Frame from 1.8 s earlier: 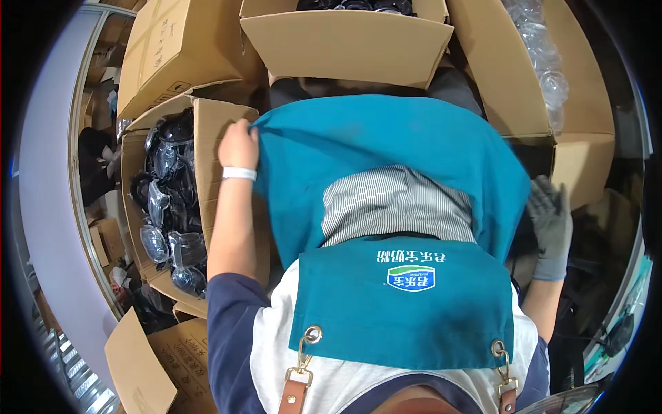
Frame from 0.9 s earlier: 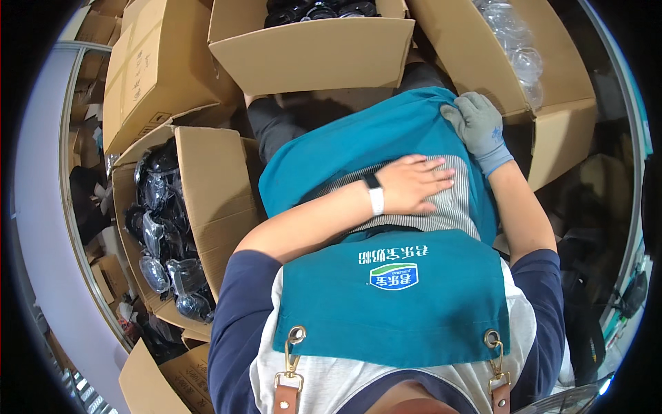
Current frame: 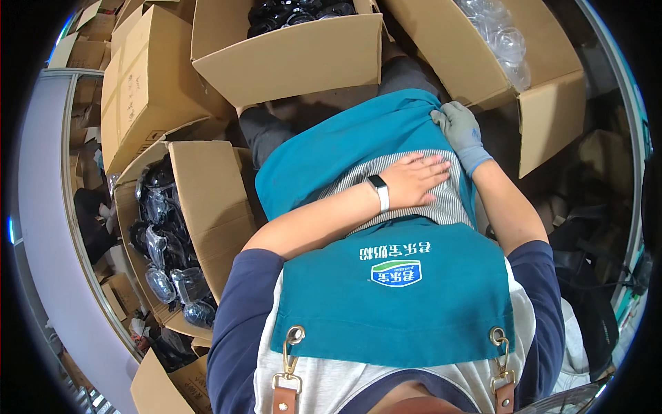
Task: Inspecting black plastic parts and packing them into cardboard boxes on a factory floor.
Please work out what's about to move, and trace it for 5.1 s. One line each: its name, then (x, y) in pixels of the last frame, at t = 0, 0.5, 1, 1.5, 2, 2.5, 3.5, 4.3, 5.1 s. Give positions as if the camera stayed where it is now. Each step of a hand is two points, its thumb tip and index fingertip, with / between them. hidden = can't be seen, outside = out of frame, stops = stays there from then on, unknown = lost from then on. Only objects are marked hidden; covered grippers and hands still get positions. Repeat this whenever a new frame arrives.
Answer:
left hand: (432, 201)/(449, 175) (357, 239)/(361, 239) (355, 254)/(359, 221) (359, 235)/(359, 221) (369, 171)/(374, 156) (359, 198)/(366, 183) (418, 242)/(424, 231) (450, 206)/(451, 198) (438, 238)/(440, 234)
right hand: (433, 114)/(442, 115) (430, 211)/(441, 189) (374, 208)/(381, 198) (363, 189)/(368, 183) (335, 226)/(345, 215) (335, 241)/(340, 230) (431, 228)/(429, 221) (422, 207)/(418, 194) (429, 191)/(431, 186)

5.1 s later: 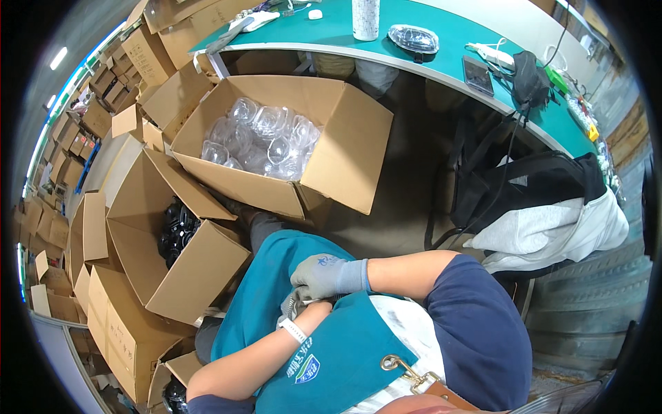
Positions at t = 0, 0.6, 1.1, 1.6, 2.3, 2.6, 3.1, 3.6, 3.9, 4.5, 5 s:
small white earbud case: (314, 14) (314, 14) (318, 19) (259, 65) (233, 230) (237, 226) (247, 236) (258, 73) (284, 56) (327, 33) hidden
left hand: (340, 311)/(345, 307) (247, 305)/(223, 288) (254, 280)/(240, 265) (231, 242)/(225, 234) (235, 248)/(207, 219) (250, 261)/(220, 229) (259, 272)/(244, 239) (235, 293)/(217, 270) (246, 304)/(226, 285) (238, 304)/(216, 289) (216, 343)/(205, 330)
right hand: (300, 295)/(304, 290) (288, 90)/(286, 85) (310, 8)/outside (256, 59)/(252, 48) (225, 224)/(219, 208) (230, 212)/(213, 233) (237, 211)/(213, 238) (247, 88)/(261, 63) (316, 29)/(329, 16) (308, 217)/(320, 186) (440, 279)/(452, 275)

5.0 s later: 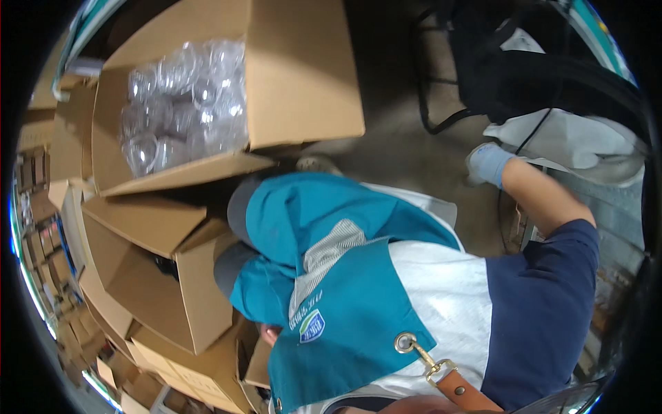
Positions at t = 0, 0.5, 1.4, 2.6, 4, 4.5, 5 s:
large open cardboard box of black frames: (160, 274) (160, 274) (160, 274) (216, 279) (215, 313) (195, 338) (195, 338)
clear plastic visor with film: hidden hidden hidden hidden (262, 216) (259, 230) (244, 278)
black plastic mask frame: hidden hidden hidden hidden (215, 337) (215, 337) (194, 293)
left hand: (268, 334)/(251, 328) (438, 370)/(427, 380) (453, 336)/(440, 343) (366, 334)/(349, 312) (267, 343)/(252, 349) (259, 323)/(244, 334) (201, 289)/(210, 285)
right hand: (464, 181)/(473, 171) (353, 167)/(351, 164) (228, 205)/(215, 174) (213, 263)/(200, 249) (319, 226)/(306, 212) (270, 237)/(243, 222) (218, 276)/(209, 261)

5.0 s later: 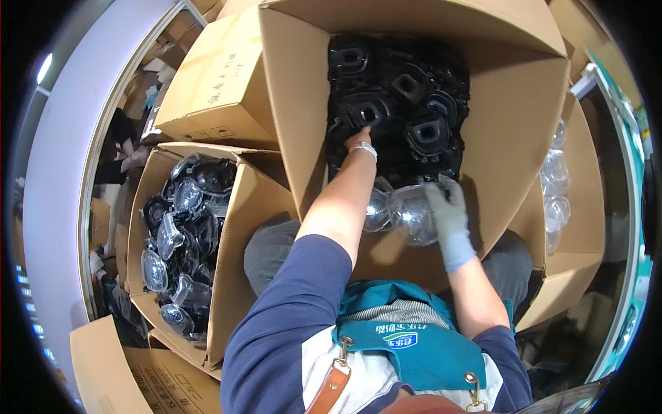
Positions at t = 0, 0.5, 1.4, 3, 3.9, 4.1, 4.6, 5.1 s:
clear plastic visor with film: (416, 214) (410, 373) (434, 229) (384, 254) (385, 240) (398, 236) (376, 245) (380, 250)
black plastic mask frame: (364, 114) (335, 152) (373, 243) (362, 244) (376, 234) (386, 235) (369, 248) (372, 254)
left hand: (362, 123)/(360, 132) (376, 178)/(349, 156) (380, 265)/(410, 205) (334, 262)/(400, 208) (342, 224)/(360, 199) (402, 244)/(373, 194) (380, 271)/(374, 230) (376, 274)/(375, 236)
right hand: (430, 187)/(440, 177) (455, 381)/(375, 346) (448, 224)/(422, 201) (423, 236)/(411, 193) (432, 224)/(423, 219) (433, 218)/(429, 232) (411, 253)/(409, 250) (391, 281)/(410, 253)

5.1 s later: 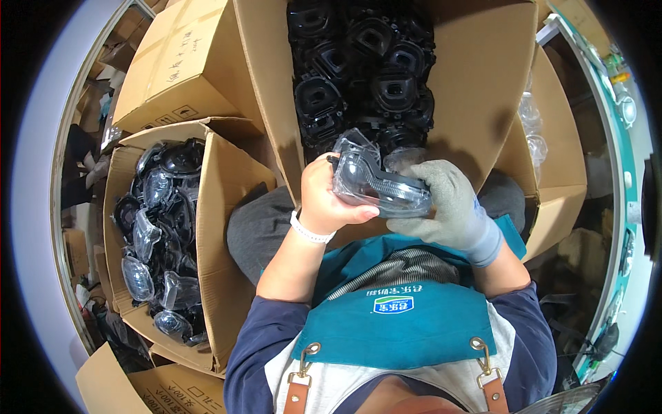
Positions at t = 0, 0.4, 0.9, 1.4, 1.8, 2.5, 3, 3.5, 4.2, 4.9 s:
clear plastic visor with film: (376, 188) (383, 179) (406, 141) (402, 144) (399, 148) (362, 179) (375, 206) (350, 205) (361, 206) (346, 213)
black plastic mask frame: (379, 183) (384, 180) (397, 144) (393, 146) (393, 148) (364, 166) (378, 195) (350, 185) (363, 192) (354, 199)
left hand: (380, 213)/(367, 177) (386, 197)/(366, 174) (332, 162)/(333, 144) (386, 182)/(398, 163) (393, 183)/(399, 165) (317, 179)/(326, 137) (362, 218)/(342, 182) (277, 173)/(314, 171) (339, 209)/(313, 163) (315, 205)/(311, 164)
right hand: (396, 220)/(410, 185) (402, 218)/(408, 172) (432, 125)/(403, 118) (430, 129)/(405, 124) (435, 131)/(406, 127) (381, 217)/(396, 158) (430, 176)/(419, 188) (370, 213)/(365, 160) (389, 233)/(405, 194) (385, 237)/(404, 226)

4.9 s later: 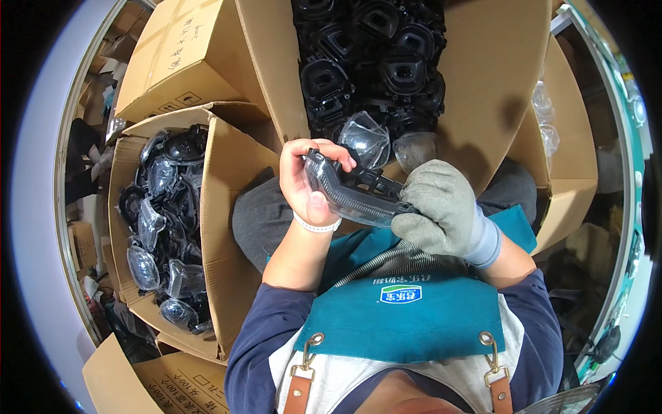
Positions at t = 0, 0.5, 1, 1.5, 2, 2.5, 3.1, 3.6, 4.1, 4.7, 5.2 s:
clear plastic visor with film: (354, 199) (400, 238) (406, 229) (399, 213) (397, 221) (401, 225) (368, 231) (118, 238) (152, 167) stops
black plastic mask frame: (362, 184) (400, 217) (407, 209) (386, 186) (396, 199) (395, 198) (363, 204) (118, 241) (152, 170) stops
clear plastic visor with film: (416, 150) (416, 150) (416, 150) (416, 150) (416, 150) (416, 150) (412, 148) (411, 153) (412, 152) (440, 149) (419, 129)
black plastic mask frame: hidden hidden hidden hidden hidden hidden hidden (328, 152) (328, 152) (337, 126) (386, 122)
left hand: (320, 190)/(317, 147) (385, 249)/(378, 215) (387, 249)/(365, 219) (388, 210)/(393, 198) (383, 238)/(356, 197) (407, 243)/(387, 213) (363, 255)/(319, 228) (126, 241)/(114, 257) (387, 155)/(376, 130) (345, 138)/(328, 132) (394, 148)/(359, 97)
right hand: (395, 225)/(414, 214) (422, 251)/(446, 232) (441, 253)/(459, 183) (432, 209)/(427, 176) (436, 239)/(432, 179) (421, 222)/(413, 187) (403, 168)/(418, 138) (399, 158)/(421, 135) (403, 161)/(425, 129) (459, 122)/(445, 113) (454, 112)/(412, 90)

